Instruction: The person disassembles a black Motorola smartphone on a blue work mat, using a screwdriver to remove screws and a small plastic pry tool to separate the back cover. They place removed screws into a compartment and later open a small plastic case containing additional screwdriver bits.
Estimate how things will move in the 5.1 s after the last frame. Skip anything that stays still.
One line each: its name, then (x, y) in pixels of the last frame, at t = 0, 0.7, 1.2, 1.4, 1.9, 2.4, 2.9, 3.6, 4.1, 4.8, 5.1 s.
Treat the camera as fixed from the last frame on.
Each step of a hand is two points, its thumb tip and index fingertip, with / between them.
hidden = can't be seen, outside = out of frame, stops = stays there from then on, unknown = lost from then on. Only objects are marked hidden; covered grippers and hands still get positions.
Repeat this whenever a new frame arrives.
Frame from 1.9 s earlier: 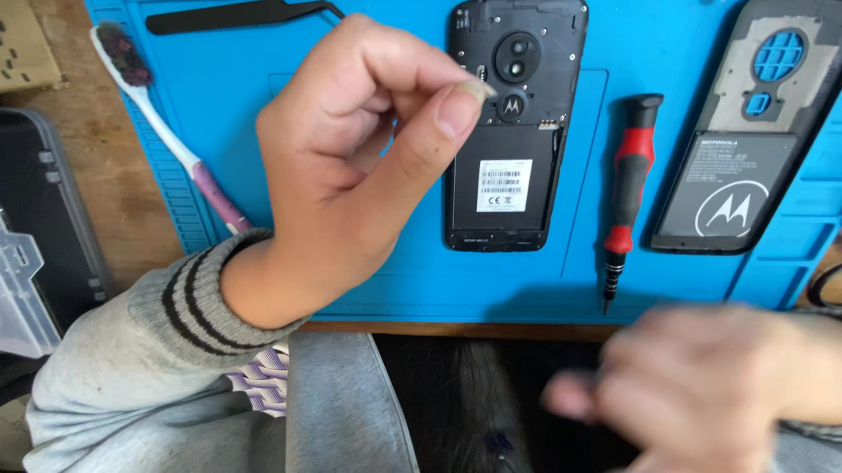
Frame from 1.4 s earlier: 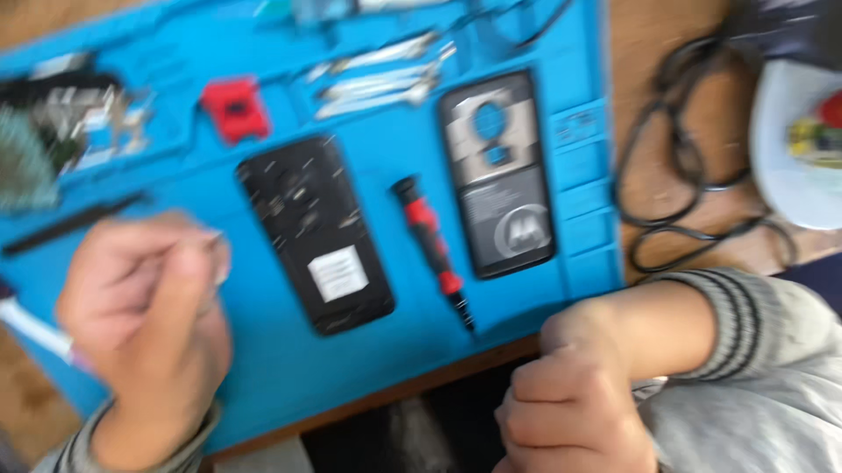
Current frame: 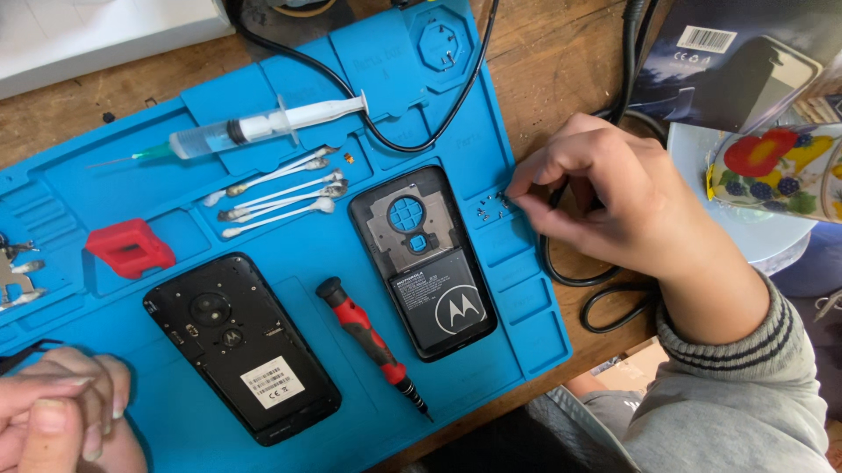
tiny metal screw: hidden hidden hidden hidden hidden hidden hidden hidden (525, 174) (508, 270) (474, 318)
left hand: (52, 403)/(84, 375) (64, 398)/(90, 379) (70, 399)/(98, 374) (60, 403)/(98, 371) (66, 401)/(97, 378) (59, 417)/(96, 381) (63, 400)/(96, 381) (70, 401)/(100, 383) (75, 399)/(104, 380) (115, 380)/(116, 374) (128, 378)/(128, 372)
right hand: (517, 198)/(551, 177) (518, 191)/(555, 189) (544, 210)/(607, 159) (541, 210)/(600, 159) (513, 200)/(578, 195) (514, 198)/(566, 186) (512, 196)/(554, 188) (508, 190)/(527, 207) (542, 172)/(592, 137) (496, 298)/(535, 262) (462, 344)/(506, 308)

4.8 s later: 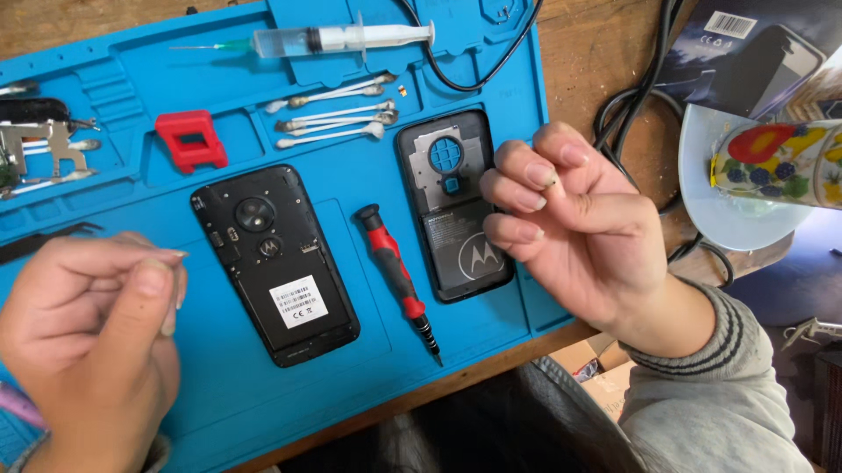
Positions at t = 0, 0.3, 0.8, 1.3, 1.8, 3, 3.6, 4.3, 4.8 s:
tiny metal screw: (555, 180) (522, 219) hidden hidden hidden hidden hidden hidden hidden
left hand: (157, 264)/(155, 264) (170, 265)/(167, 264) (322, 401)/(343, 372) (362, 383)/(366, 383) (330, 372)/(334, 383) (349, 392)/(322, 393) (314, 407)/(324, 395) (318, 406)/(327, 400) (347, 423)/(327, 400)
right hand: (542, 204)/(581, 175) (509, 239)/(552, 211) (403, 327)/(440, 310) (376, 376)/(413, 361) (386, 375)/(429, 336) (554, 78)/(562, 97) outside outside outside

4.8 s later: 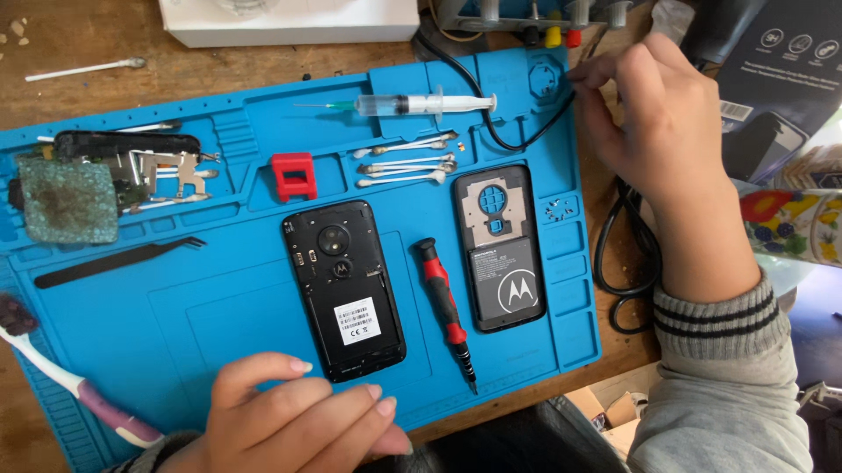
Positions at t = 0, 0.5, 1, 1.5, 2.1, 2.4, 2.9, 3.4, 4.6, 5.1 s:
red and black precision screwdriver: (445, 309) (445, 309) (445, 309) (445, 309) (445, 309) (445, 309) (518, 228) (533, 401) (526, 404) (494, 361)
tiny metal screw: hidden hidden hidden hidden (355, 378) (353, 373) (354, 365) (360, 364) (358, 360) hidden
left hand: (407, 431)/(389, 409) (368, 424)/(380, 402) (367, 372)/(337, 364) (385, 408)/(358, 401) (382, 367)/(350, 381) (378, 362)/(349, 377) (375, 352)/(345, 373) (368, 345)/(337, 373) (367, 343)/(353, 359) (323, 303)/(321, 304)
right hand: (598, 77)/(602, 81) (589, 95)/(565, 94) (453, 369)/(431, 341) (394, 387)/(379, 389) (399, 322)/(384, 319) (411, 283)/(418, 242) (557, 246)/(546, 234) outside/(487, 366) outside/(478, 366) (488, 383)/(478, 326)

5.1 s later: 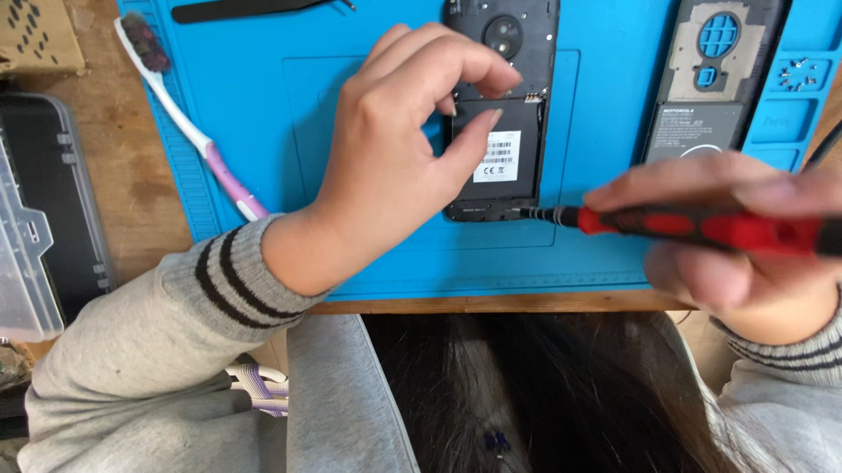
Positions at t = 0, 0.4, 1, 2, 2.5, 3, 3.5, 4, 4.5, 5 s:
red and black precision screwdriver: (691, 225) (652, 208) (653, 215) hidden hidden hidden hidden hidden hidden hidden
left hand: (490, 108)/(506, 93) (499, 107)/(501, 100) (503, 104)/(506, 104) (722, 401)/(745, 348) (716, 410)/(720, 354) (695, 391)/(690, 353) outside/(709, 407) (696, 401)/(699, 345) (673, 413)/(694, 356) (634, 437)/(672, 347)
right hand: (675, 247)/(689, 175) (654, 235)/(706, 158) (629, 264)/(686, 182) (570, 259)/(620, 233) (601, 242)/(623, 250) (574, 237)/(599, 195) (594, 275)/(616, 286) (514, 252)/(571, 269) (552, 242)/(627, 268) (541, 227)/(632, 266)

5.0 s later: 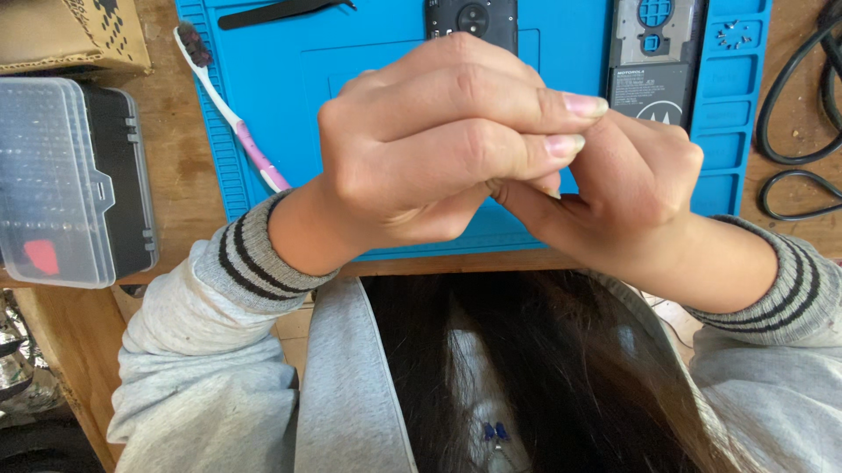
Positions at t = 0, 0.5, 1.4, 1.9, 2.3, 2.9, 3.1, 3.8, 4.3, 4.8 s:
left hand: (511, 165)/(562, 152) (518, 129)/(534, 131) (545, 134)/(547, 136) (552, 171)/(566, 173) (587, 175)/(578, 185) (548, 167)/(580, 178) (543, 172)/(572, 178) (562, 162)/(560, 178) (622, 189)/(607, 196) (583, 136)/(578, 157)
right hand: (503, 152)/(583, 180) (495, 154)/(524, 148) (500, 136)/(568, 161) (532, 146)/(596, 156) (583, 163)/(619, 175) (556, 158)/(587, 173) (554, 157)/(577, 174) (551, 143)/(608, 160) (575, 182)/(611, 189) (527, 147)/(572, 155)

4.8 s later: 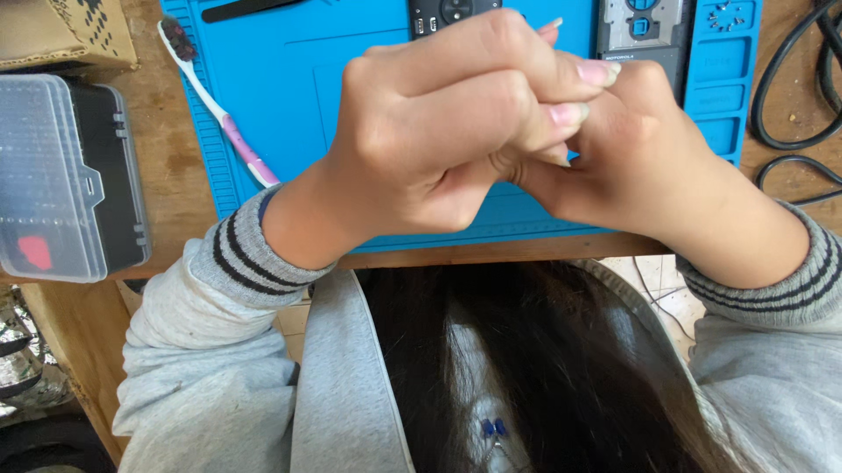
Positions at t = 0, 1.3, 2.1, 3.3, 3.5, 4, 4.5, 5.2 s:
red and black precision screwdriver: hidden hidden hidden (629, 3) outside outside outside outside
left hand: (547, 115)/(548, 138) (515, 136)/(503, 152) (497, 110)/(533, 96) (516, 112)/(490, 101) (497, 85)/(481, 85) (485, 60)/(490, 33) (486, 53)/(494, 26) (475, 22)/outside
right hand: (513, 135)/(557, 142) (469, 153)/(548, 134) (481, 139)/(488, 134) (541, 58)/(531, 15) (543, 30)/outside (528, 10)/outside (511, 36)/outside outside

